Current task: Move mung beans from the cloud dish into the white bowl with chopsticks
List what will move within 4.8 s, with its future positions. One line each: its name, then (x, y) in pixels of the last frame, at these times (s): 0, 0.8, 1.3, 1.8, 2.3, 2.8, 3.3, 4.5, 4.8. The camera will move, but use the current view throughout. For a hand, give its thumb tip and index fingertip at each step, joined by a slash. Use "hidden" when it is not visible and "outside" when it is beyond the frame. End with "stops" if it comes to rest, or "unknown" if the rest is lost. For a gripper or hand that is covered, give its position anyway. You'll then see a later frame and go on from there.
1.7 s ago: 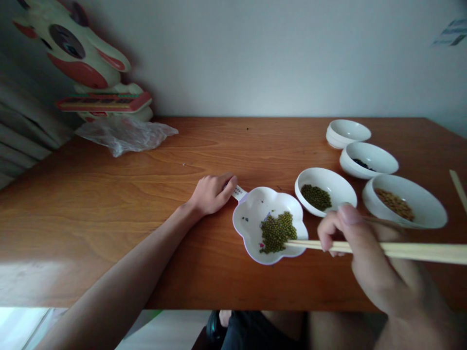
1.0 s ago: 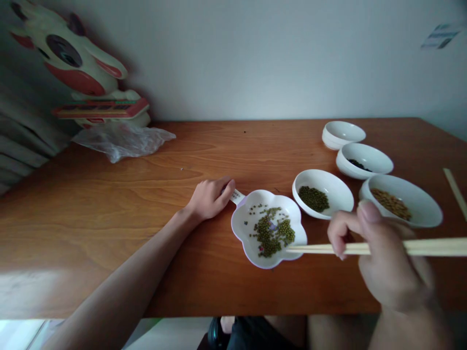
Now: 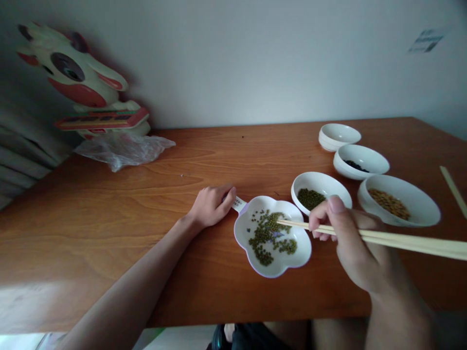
pair of wooden chopsticks: (372, 236) (377, 246) (375, 245) (375, 249) (386, 236) (380, 253) (377, 251) (426, 240) (412, 248)
right hand: (328, 205)/(314, 232) (345, 214)/(324, 246) (337, 215)/(321, 245) (325, 220)/(321, 247) (436, 208)/(365, 234) (353, 222)/(333, 254) (330, 217)/(320, 249) outside/(375, 224) (423, 212)/(355, 239)

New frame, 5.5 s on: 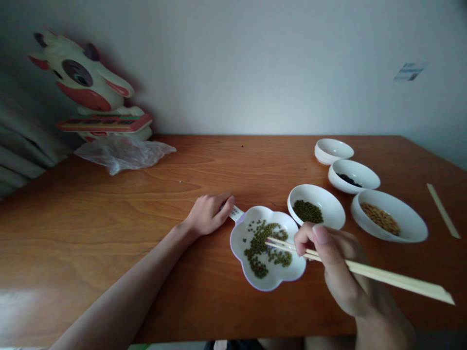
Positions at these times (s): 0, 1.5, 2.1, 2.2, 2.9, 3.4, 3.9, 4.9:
pair of wooden chopsticks: (354, 266) (352, 264) (348, 264) (349, 264) (393, 258) (373, 286) (374, 277) (355, 258)
left hand: (234, 201)/(226, 212) (235, 201)/(225, 212) (235, 200)/(225, 212) (235, 200)/(225, 212) (234, 201)/(225, 212) (233, 203)/(225, 215) (222, 246)/(219, 258) (230, 257)/(220, 259)
right hand: (313, 235)/(307, 261) (320, 232)/(305, 258) (313, 232)/(302, 259) (313, 232)/(303, 260) (370, 226)/(348, 248) (360, 256)/(347, 281) (367, 252)/(356, 267) (359, 240)/(341, 227)

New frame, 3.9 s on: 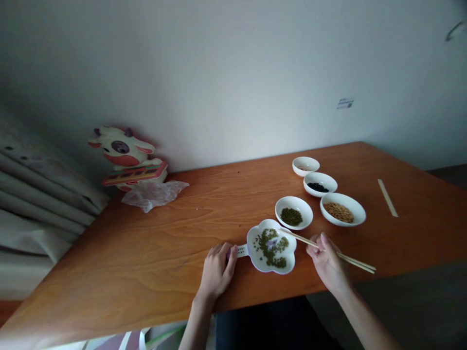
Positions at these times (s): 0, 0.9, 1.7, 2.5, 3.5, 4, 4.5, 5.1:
pair of wooden chopsticks: (328, 250) (323, 242) (335, 253) (333, 263) (328, 279) (323, 282) (319, 285) (311, 277)
white cloud-shaped dish with purple rim and handle: (271, 247) (271, 245) (272, 248) (279, 260) stops
left hand: (235, 250)/(235, 259) (242, 255)/(235, 260) (235, 257)/(233, 270) (237, 265)/(234, 279) stops
right hand: (322, 236)/(320, 247) (322, 230)/(312, 223) (335, 236)/(334, 250) (330, 247)/(321, 261) (340, 266)/(324, 280) unknown

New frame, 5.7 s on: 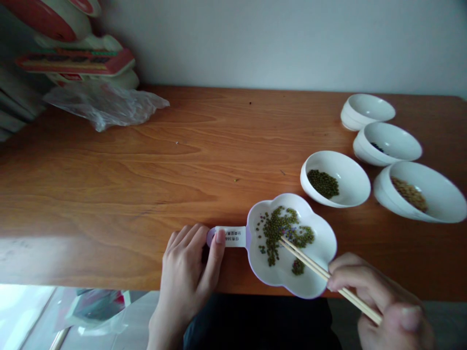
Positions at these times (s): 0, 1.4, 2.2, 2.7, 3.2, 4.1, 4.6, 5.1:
pair of wooden chopsticks: (344, 290) (365, 301) (398, 294) (457, 274) (360, 317) (359, 313) (372, 311) (378, 310)
right hand: (407, 312)/(333, 295) outside/(347, 302) outside/(395, 310) outside (412, 339)/(356, 315) (399, 305)/(337, 309) (410, 292)/(345, 302) unknown

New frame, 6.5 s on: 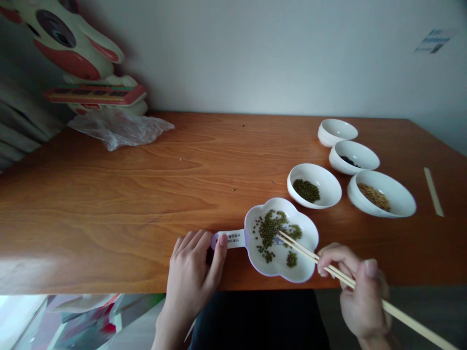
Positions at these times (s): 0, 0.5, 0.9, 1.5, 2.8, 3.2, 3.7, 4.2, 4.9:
pair of wooden chopsticks: (358, 287) (391, 272) (400, 254) (367, 289) (369, 287) (368, 285) stops
right hand: (374, 266)/(322, 273) outside/(375, 266) outside/(386, 247) (386, 270)/(324, 268) (387, 263)/(322, 267) (380, 261)/(320, 264) (381, 257)/(319, 261) (383, 255)/(323, 261) (388, 261)/(322, 264)

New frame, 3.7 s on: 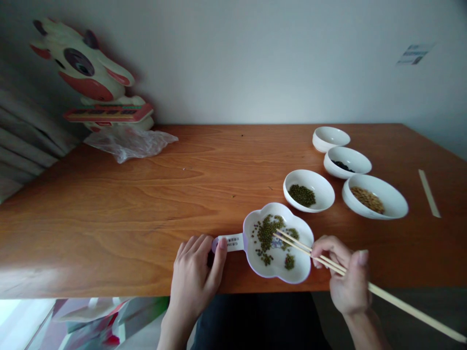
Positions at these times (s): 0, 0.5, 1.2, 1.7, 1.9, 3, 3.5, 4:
pair of wooden chopsticks: (358, 280) (363, 280) (360, 281) (362, 282) (359, 280) (398, 216) (311, 209) (344, 213)
left hand: (223, 245)/(218, 258) (223, 246)/(218, 258) (224, 246)/(217, 259) (223, 246)/(218, 259) (224, 245)/(217, 258) (224, 243)/(219, 256) (244, 207)/(232, 219) (256, 198)/(239, 208)
right hand: (368, 255)/(314, 262) (372, 253)/(318, 262) (374, 258)/(317, 265) (378, 258)/(318, 264) (372, 256)/(316, 263) (322, 213)/(345, 227) (287, 195)/(306, 220) (309, 193)/(311, 224)

